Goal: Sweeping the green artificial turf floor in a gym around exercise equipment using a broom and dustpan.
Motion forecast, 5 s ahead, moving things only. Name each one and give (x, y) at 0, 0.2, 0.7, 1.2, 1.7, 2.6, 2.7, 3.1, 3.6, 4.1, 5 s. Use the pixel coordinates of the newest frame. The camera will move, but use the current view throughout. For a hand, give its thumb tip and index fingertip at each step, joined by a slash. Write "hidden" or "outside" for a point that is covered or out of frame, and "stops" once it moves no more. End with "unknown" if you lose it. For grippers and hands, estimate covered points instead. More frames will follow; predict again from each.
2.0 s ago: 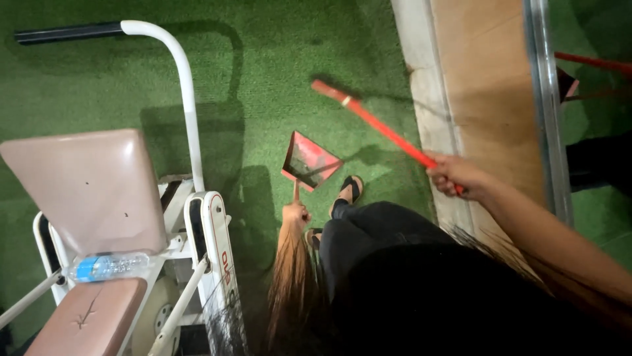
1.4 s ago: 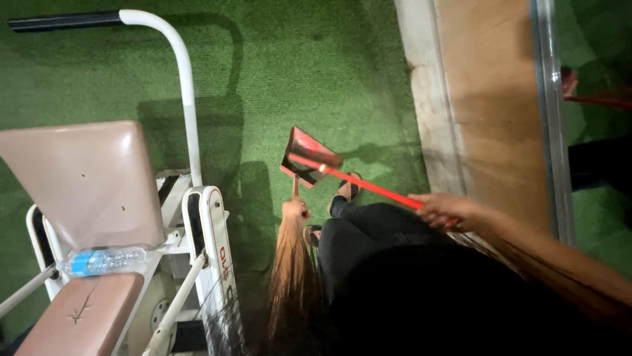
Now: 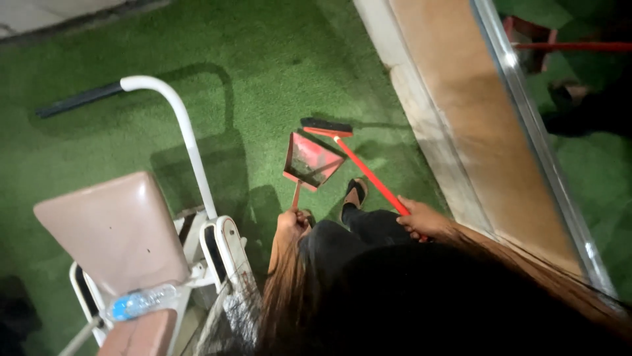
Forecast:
red broom: (363, 169) (367, 175) (369, 211) (401, 282) (449, 351) outside (455, 335) outside (453, 329) outside (474, 342)
red long-handled dustpan: (310, 162) (315, 156) (332, 165) (358, 198) (421, 248) (456, 264) (457, 264) (461, 263) (460, 260) (451, 245) (436, 213)
left hand: (296, 207)/(298, 209) (296, 200)/(299, 202) (285, 190)/(283, 192) (307, 200)/(303, 202) (368, 235)/(370, 235) (422, 258)/(422, 258) (424, 261)/(422, 261) (433, 265)/(431, 265) (430, 262)/(428, 266) (412, 232)/(412, 235) (400, 185)/(401, 187)
right hand: (398, 221)/(398, 192) (398, 230)/(399, 205) (372, 264)/(371, 260) (379, 330)/(380, 313) outside outside (416, 346)/(416, 343) outside outside/(432, 351) outside outside

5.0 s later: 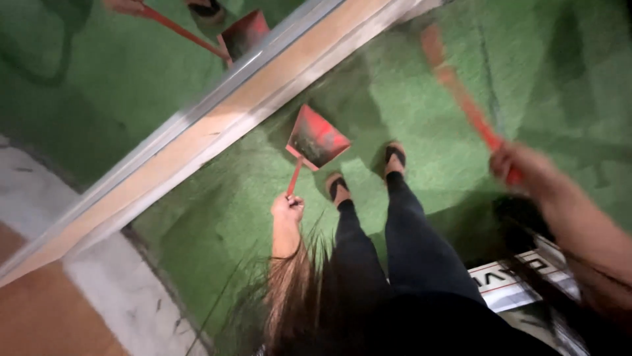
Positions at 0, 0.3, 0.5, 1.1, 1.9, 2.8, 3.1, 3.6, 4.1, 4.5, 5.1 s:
red broom: (467, 104) (433, 107) (340, 185) (458, 99) (450, 161) (386, 245) (502, 162) (365, 260) (510, 219) (402, 266) (476, 188)
red long-handled dustpan: (315, 139) (293, 157) (288, 162) (278, 169) (283, 175) (313, 201) (310, 207) (311, 206) (320, 210) stops
left hand: (287, 192)/(287, 193) (271, 199)/(272, 200) (267, 198)/(268, 197) (254, 213)/(255, 214) (262, 221)/(264, 222) (300, 239)/(300, 240) (302, 243)/(301, 247) (310, 240)/(310, 245) (307, 255)/(307, 258) (310, 249)/(310, 252) (308, 249)/(311, 256)
right hand: (497, 148)/(498, 150) (428, 161)/(430, 165) (356, 243)/(351, 221) (456, 140)/(461, 143) (484, 212)/(480, 203) (437, 288)/(435, 285) (504, 215)/(506, 215) (401, 302)/(395, 281) (511, 265)/(515, 269) (422, 306)/(426, 298) (477, 238)/(478, 236)

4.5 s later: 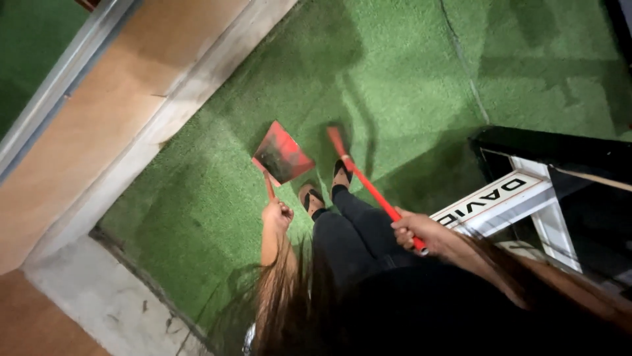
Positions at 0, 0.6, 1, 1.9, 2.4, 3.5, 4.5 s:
red broom: (369, 187) (428, 81) (335, 196) (382, 161) (479, 135) (428, 113) (434, 163)
red long-handled dustpan: (281, 155) (280, 154) (278, 160) (314, 164) (365, 88) (415, 66) (416, 86)
left hand: (278, 197)/(278, 200) (275, 196)/(279, 202) (277, 201)/(281, 209) (272, 214)/(268, 220) (301, 144)/(298, 145) (370, 59)/(370, 58) (368, 82)/(365, 81)
right hand: (396, 222)/(399, 214) (438, 135)/(439, 134) (371, 238)/(367, 215) (374, 214)/(378, 206) (440, 141)/(445, 144) (392, 149)/(403, 148) (384, 220)/(399, 207)

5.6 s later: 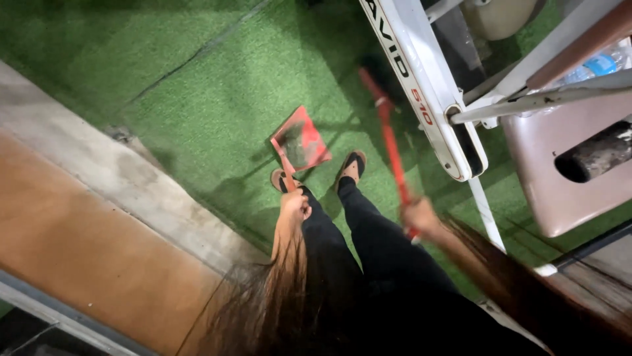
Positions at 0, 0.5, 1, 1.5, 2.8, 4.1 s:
red broom: (391, 148) (392, 143) (384, 181) (379, 172) (363, 46) (373, 68)
red long-handled dustpan: (299, 142) (299, 142) (306, 143) (307, 139) (303, 22) (307, 28)
left hand: (303, 190)/(302, 192) (305, 187)/(304, 189) (316, 186)/(317, 189) (317, 185)/(315, 188) (284, 64)/(284, 64) (296, 56)/(295, 56)
right hand: (402, 209)/(400, 193) (432, 193)/(428, 206) (446, 228)/(432, 210) (406, 227)/(401, 202) (344, 97)/(351, 81) (361, 145)/(369, 126)

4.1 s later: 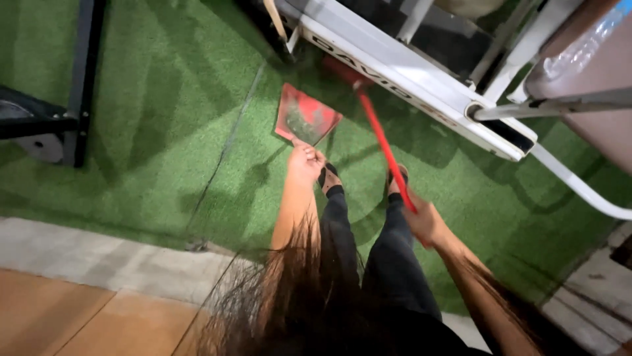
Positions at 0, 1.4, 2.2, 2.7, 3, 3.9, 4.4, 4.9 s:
red broom: (380, 136) (395, 195) (425, 188) (395, 178) (426, 169) (398, 185) (428, 196) (404, 201)
red long-handled dustpan: (305, 118) (338, 121) (345, 121) (341, 119) (341, 120) (346, 121) stops
left hand: (307, 144)/(306, 147) (330, 159)/(326, 161) (336, 159)/(334, 160) (332, 158)/(334, 158) (334, 157)/(331, 157) (339, 159)/(338, 159) stops
right hand: (402, 212)/(401, 188) (410, 259)/(410, 236) (412, 239)/(409, 235) (410, 257)/(412, 231) (418, 216)/(424, 196) (405, 233)/(395, 239) (455, 260)/(444, 259) (407, 263)/(417, 243)

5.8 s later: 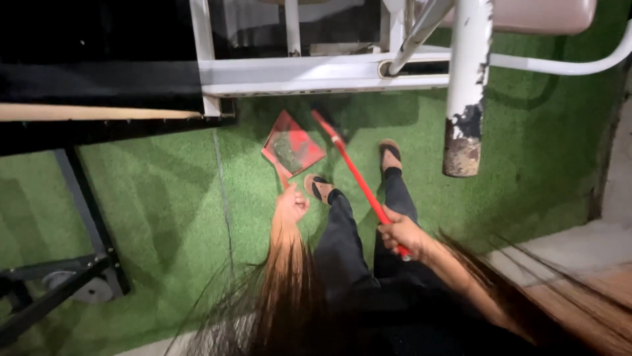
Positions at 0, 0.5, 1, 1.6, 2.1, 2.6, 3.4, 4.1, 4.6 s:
red broom: (357, 176) (416, 182) (507, 199) (588, 178) (629, 145) (548, 148) (557, 115) (628, 106) (543, 144)
red long-handled dustpan: (291, 146) (321, 146) (381, 144) (415, 131) (428, 119) (434, 115) (440, 106) (446, 105) (448, 104)
left hand: (295, 184)/(295, 190) (308, 193)/(304, 196) (353, 184)/(350, 185) (394, 165)/(395, 167) (415, 157)/(414, 161) (432, 145)/(433, 149) (430, 138)/(431, 141) (432, 134)/(435, 140) (437, 135)/(439, 142)
right hand: (379, 229)/(377, 206) (453, 236)/(440, 229) (548, 237)/(556, 253) (630, 205)/(622, 210) (630, 159)/(619, 157) (608, 178)/(585, 170) (562, 161)/(560, 153) outside/(630, 131) (563, 186)/(552, 174)

